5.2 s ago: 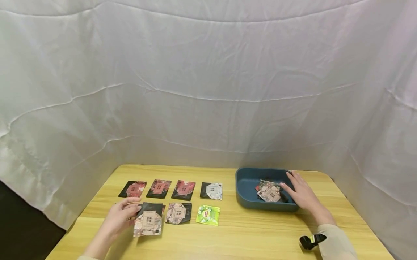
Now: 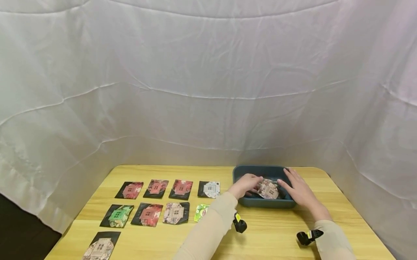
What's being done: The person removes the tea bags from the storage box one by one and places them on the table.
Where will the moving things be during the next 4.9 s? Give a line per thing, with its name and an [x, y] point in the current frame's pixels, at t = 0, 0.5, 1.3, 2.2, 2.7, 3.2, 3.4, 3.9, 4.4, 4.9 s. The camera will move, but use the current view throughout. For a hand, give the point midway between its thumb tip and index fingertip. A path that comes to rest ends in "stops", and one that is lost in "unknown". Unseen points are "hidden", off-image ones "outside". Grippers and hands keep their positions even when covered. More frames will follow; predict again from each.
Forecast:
beige and black tea bag: [268, 189] [270, 190] [278, 190] [280, 192] [280, 188] [280, 189] [279, 189] [267, 179] [261, 173] [241, 173]
left hand: [263, 179] [267, 183] [275, 183] [280, 188] [277, 182] [278, 182] [278, 182] [266, 175] [256, 171] [237, 168]

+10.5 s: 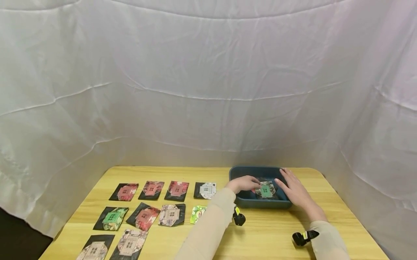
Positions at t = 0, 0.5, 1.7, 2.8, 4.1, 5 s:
green and black tea bag: [266, 190] [266, 190] [252, 181] [204, 194] [168, 245] [166, 245]
left hand: [263, 185] [262, 187] [248, 172] [199, 184] [167, 232] [168, 225]

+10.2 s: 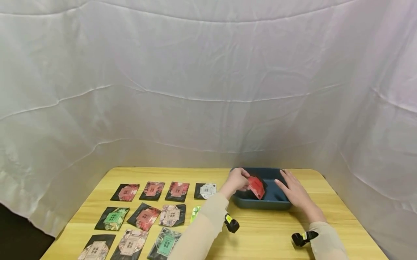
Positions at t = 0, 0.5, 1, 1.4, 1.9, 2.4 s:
red and black tea bag: [255, 187] [244, 181] [224, 189] [211, 196] [202, 215] [203, 240]
left hand: [251, 180] [238, 179] [219, 187] [205, 196] [196, 214] [196, 239]

